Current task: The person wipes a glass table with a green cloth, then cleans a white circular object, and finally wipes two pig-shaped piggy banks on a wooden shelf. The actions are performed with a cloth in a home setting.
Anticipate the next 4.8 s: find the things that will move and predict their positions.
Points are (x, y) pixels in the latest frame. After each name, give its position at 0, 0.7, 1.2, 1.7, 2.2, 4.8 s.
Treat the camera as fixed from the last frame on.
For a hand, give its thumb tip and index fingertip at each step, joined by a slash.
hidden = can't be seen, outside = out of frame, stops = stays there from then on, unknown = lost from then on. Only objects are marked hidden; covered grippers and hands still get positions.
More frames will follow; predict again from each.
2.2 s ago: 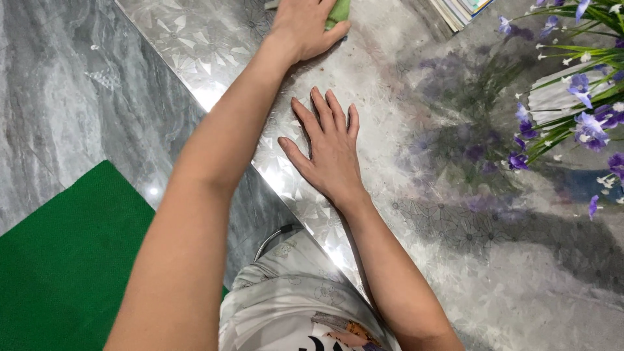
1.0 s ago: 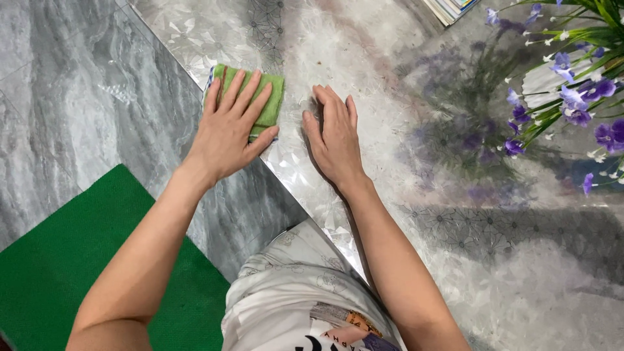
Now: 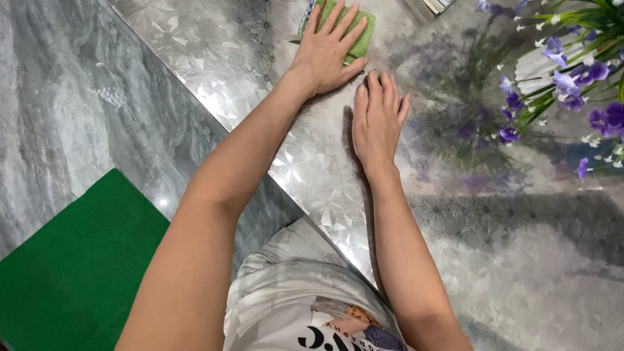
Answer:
green cloth: (336, 29) (282, 123) (300, 118) (354, 67) (356, 98) (280, 125)
left hand: (368, 58)/(367, 17) (312, 157)/(314, 110) (333, 151)/(335, 106) (376, 80)/(385, 55) (314, 47)/(316, 28) (235, 15)/outside
right hand: (364, 90)/(368, 73) (367, 89)/(364, 75) (370, 91)/(367, 75) (372, 83)/(375, 60) (320, 107)/(339, 75) (253, 149)/(254, 111)

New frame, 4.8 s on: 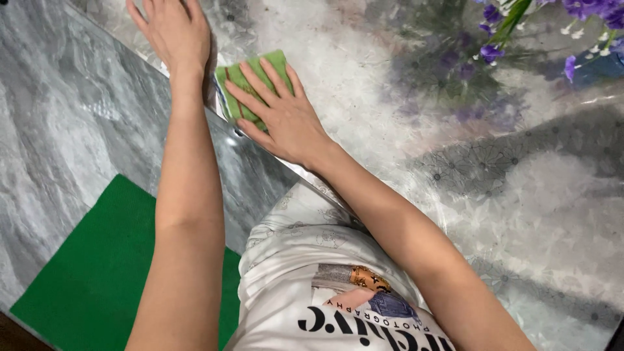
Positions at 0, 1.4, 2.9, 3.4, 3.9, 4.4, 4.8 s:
green cloth: (257, 90) (318, 41) outside (472, 48) (454, 17) (473, 4) (584, 83)
left hand: outside outside outside (383, 10)/outside (383, 4)/outside stops
right hand: (239, 122)/(227, 84) (289, 61)/(293, 20) (318, 4)/outside (437, 40)/(464, 26) outside outside (556, 62)/(591, 57)

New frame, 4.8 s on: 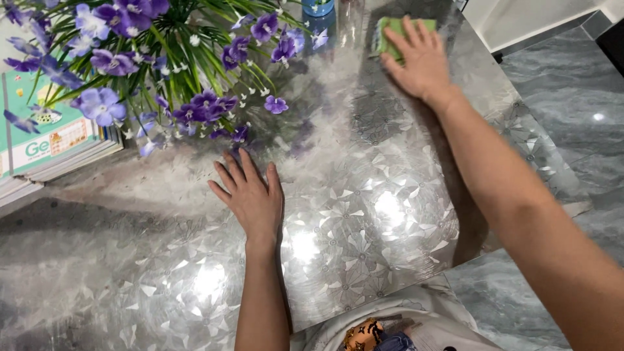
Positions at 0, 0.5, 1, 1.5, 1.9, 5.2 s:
green cloth: (406, 40) (424, 25) (297, 77) (406, 28) (448, 46) outside
right hand: (380, 54)/(385, 27) (390, 35)/(405, 10) (279, 115)/(271, 77) (376, 42)/(381, 16) (423, 62)/(424, 34) (417, 12)/outside

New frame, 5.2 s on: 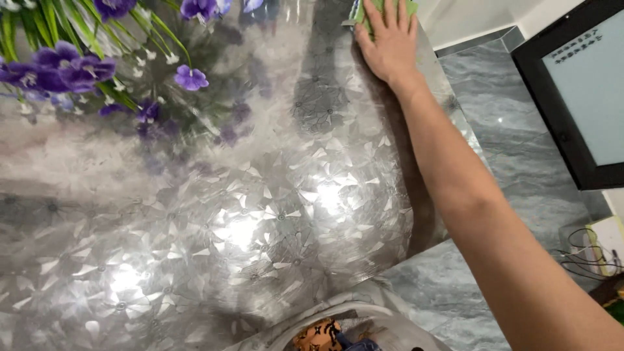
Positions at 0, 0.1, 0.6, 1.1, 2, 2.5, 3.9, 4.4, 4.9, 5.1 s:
green cloth: (384, 12) (375, 13) (261, 80) (403, 33) (281, 54) (363, 54) (322, 69) (405, 54) (314, 68) (270, 85)
right hand: (358, 23)/outside (344, 29)/outside (247, 111)/(235, 76) (375, 44)/(385, 13) (253, 76)/(256, 49) (339, 69)/(342, 43) (302, 89)/(302, 61) (381, 63)/(392, 39) (282, 81)/(294, 54) (242, 104)/(247, 75)

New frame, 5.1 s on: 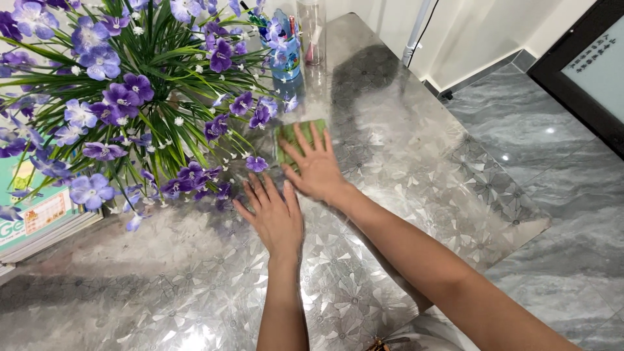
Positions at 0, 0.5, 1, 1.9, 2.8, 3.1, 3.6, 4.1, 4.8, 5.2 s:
green cloth: (301, 142) (363, 121) (420, 108) (339, 161) (389, 164) (350, 162) (407, 121) (443, 170) (410, 130) (488, 175)
right hand: (282, 164)/(281, 139) (346, 139)/(344, 117) (392, 124)/(401, 100) (325, 183)/(320, 156) (365, 183)/(366, 155) (333, 187)/(328, 159) (382, 134)/(386, 112) (414, 186)/(422, 158) (385, 141)/(390, 120) (459, 187)/(468, 160)

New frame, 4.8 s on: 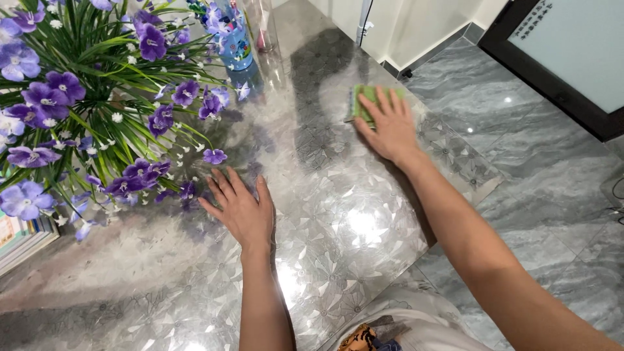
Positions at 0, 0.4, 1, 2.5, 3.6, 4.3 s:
green cloth: (378, 106) (455, 145) (366, 154) (311, 122) (268, 156) (278, 179)
left hand: (260, 178)/(228, 168) (258, 176)/(226, 167) (260, 176)/(228, 166) (257, 173)/(226, 164) (247, 173)/(227, 165) (243, 169)/(223, 162)
right hand: (354, 120)/(359, 98) (429, 159)/(436, 132) (346, 175)/(342, 148) (297, 142)/(289, 119) (261, 181)/(244, 159) (267, 209)/(258, 187)

